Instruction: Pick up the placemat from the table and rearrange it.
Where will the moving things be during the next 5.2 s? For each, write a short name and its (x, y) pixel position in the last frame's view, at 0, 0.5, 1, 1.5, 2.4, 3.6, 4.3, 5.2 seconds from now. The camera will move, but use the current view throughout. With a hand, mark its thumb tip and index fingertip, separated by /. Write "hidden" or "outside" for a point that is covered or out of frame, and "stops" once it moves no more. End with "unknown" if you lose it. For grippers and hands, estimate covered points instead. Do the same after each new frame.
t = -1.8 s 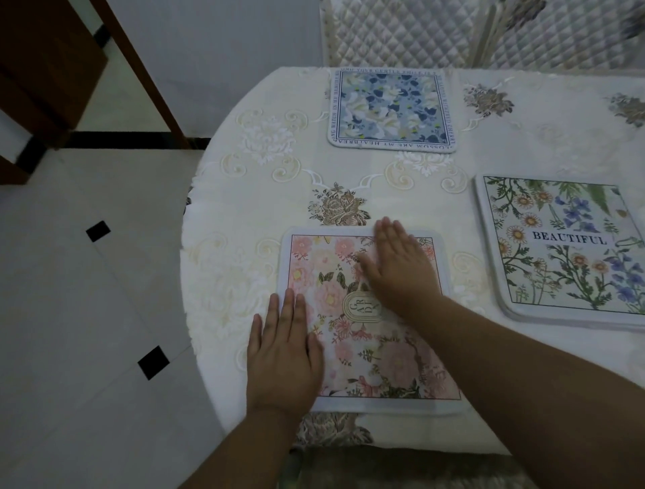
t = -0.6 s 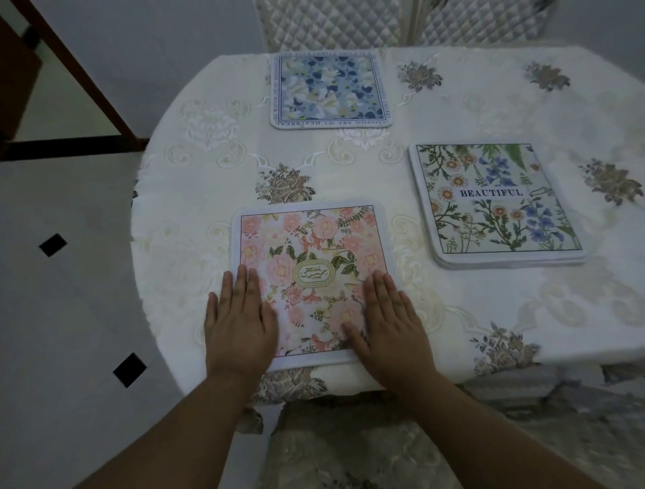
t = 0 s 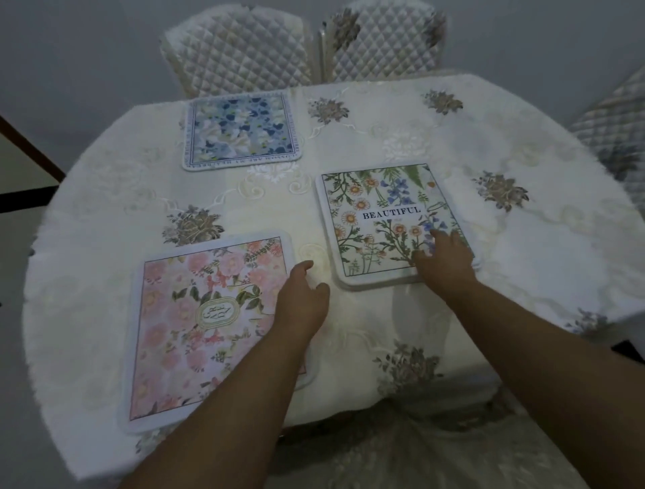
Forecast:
wildflower placemat with BEAUTIFUL lettering: (393, 219) (396, 218) (386, 271) (513, 415) hidden hidden hidden outside
left hand: (321, 282)/(310, 259) (356, 257)/(348, 249) (349, 299)/(355, 262) outside unknown
right hand: (416, 251)/(433, 231) (444, 261)/(459, 250) (479, 296)/(460, 279) outside unknown

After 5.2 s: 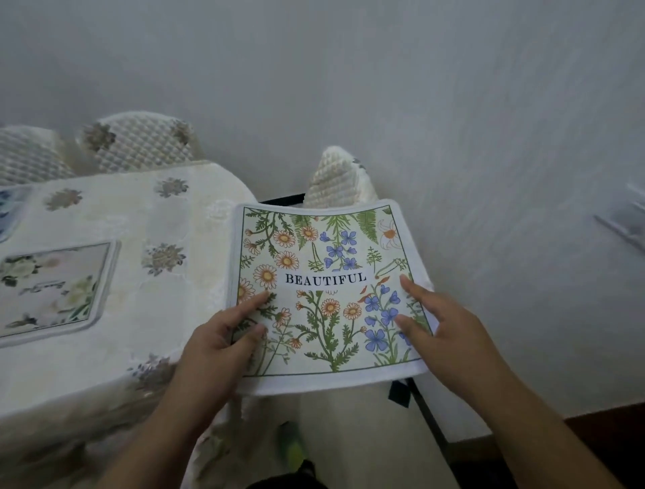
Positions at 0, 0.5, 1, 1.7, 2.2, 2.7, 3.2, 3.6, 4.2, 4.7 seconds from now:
wildflower placemat with BEAUTIFUL lettering: (326, 287) (241, 193) (207, 173) (214, 219) (213, 224) (212, 225) (212, 223) (211, 226) stops
left hand: (265, 327)/(270, 295) (205, 231)/(204, 206) (201, 215)/(190, 198) (242, 241)/(220, 242) (247, 245)/(223, 245) (247, 246)/(223, 244) (238, 236)/(220, 230) (240, 238)/(218, 235) (186, 254)/(157, 263) (188, 217)/(169, 214)
right hand: (400, 316)/(403, 274) (303, 207)/(293, 178) (258, 165)/(235, 153) (242, 199)/(222, 199) (242, 205)/(220, 195) (232, 212)/(226, 200) (226, 207)/(229, 195) stops

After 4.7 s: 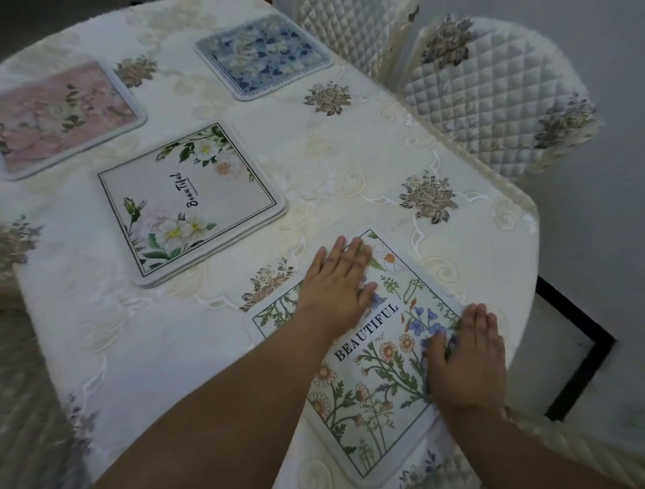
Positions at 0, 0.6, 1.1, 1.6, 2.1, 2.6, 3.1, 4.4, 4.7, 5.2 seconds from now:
white floral placemat with cursive lettering: (190, 195) (190, 195) (190, 195) (190, 193) (209, 211) (199, 299) hidden outside outside outside
left hand: (374, 279)/(366, 243) (386, 263)/(376, 227) (219, 211)/(190, 195) (162, 245)/(132, 226) (179, 269)/(158, 226) outside/(17, 424) unknown
right hand: (443, 332)/(476, 308) (441, 330)/(474, 309) (440, 329)/(474, 309) (443, 331)/(475, 309) (446, 333)/(476, 308) (380, 433)/(376, 340) unknown

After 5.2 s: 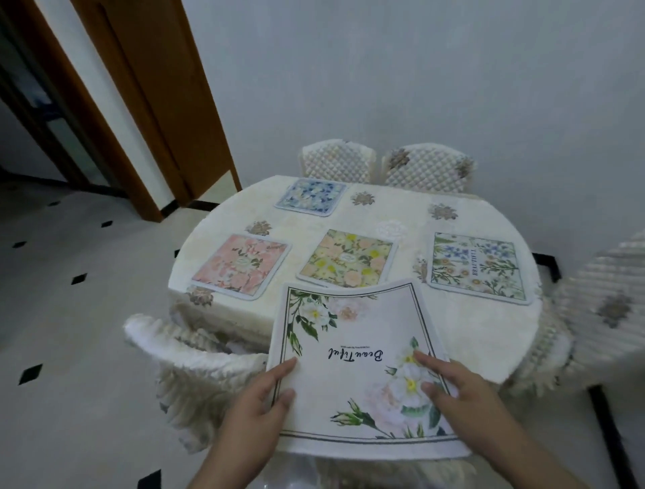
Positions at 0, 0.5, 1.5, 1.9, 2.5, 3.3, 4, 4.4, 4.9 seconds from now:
white floral placemat with cursive lettering: (355, 356) (375, 308) (387, 286) (385, 286) (381, 278) (375, 299) stops
green placemat with yellow and pink flowers: (349, 259) (349, 259) (347, 256) (348, 251) (348, 232) (347, 232) (347, 232) (347, 229) (353, 216)
left hand: (294, 392)/(301, 363) (321, 325)/(328, 304) (327, 275)/(330, 280) (323, 273)/(319, 263) (330, 251)/(332, 255) (336, 291)/(337, 273) (340, 287)/(333, 271) (334, 250)/(335, 256) (331, 236)/(330, 233)
right hand: (421, 387)/(412, 356) (424, 341)/(419, 314) (418, 307)/(424, 293) (414, 304)/(422, 291) (410, 299)/(415, 287) (411, 334)/(414, 311) (390, 314)/(404, 300) stops

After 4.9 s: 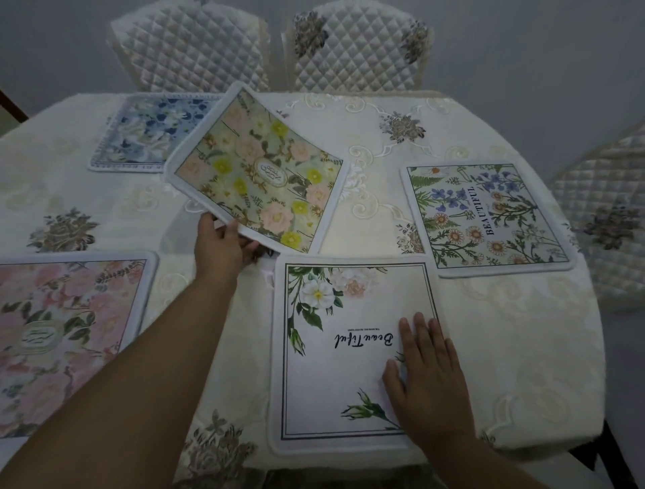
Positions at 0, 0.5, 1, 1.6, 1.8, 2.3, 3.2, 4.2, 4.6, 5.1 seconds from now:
white floral placemat with cursive lettering: (363, 342) (363, 342) (363, 342) (363, 342) (363, 342) (363, 342) (363, 342) (363, 342) (363, 342) (366, 416)
green placemat with yellow and pink flowers: (269, 172) (283, 184) (283, 184) (283, 184) (283, 184) (283, 184) (283, 184) (371, 297) (412, 337) (547, 385)
left hand: (232, 223)/(228, 216) (332, 320)/(320, 285) (338, 378)/(315, 333) (293, 334)/(275, 308) (298, 340)/(278, 308) (333, 294)/(314, 261) (323, 267)/(307, 244) (298, 343)/(280, 311) (301, 410)/(317, 366) outside/(326, 400)
right hand: (394, 364)/(409, 322) (393, 363)/(409, 320) (399, 368)/(418, 325) (400, 343)/(422, 305) (403, 336)/(420, 302) (383, 285)/(403, 251) (387, 284)/(406, 251) (430, 377)/(410, 346) (517, 453)/(494, 382) outside

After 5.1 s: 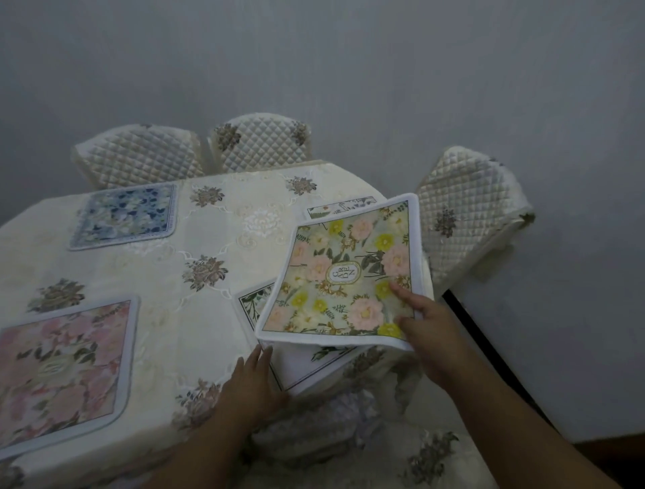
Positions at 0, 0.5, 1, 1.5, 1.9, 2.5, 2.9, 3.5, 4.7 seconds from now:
white floral placemat with cursive lettering: (300, 355) (277, 325) (303, 354) (303, 354) (303, 354) (303, 354) (303, 354) hidden hidden
green placemat with yellow and pink flowers: (344, 273) (341, 278) (337, 269) (377, 293) outside hidden hidden hidden hidden
left hand: (295, 393)/(271, 345) (286, 388)/(287, 357) (253, 302)/(259, 289) (345, 392)/(314, 331) outside unknown
right hand: (398, 321)/(387, 283) (395, 325)/(387, 289) (403, 312)/(397, 272) (504, 323)/(498, 263) outside/(443, 409) unknown

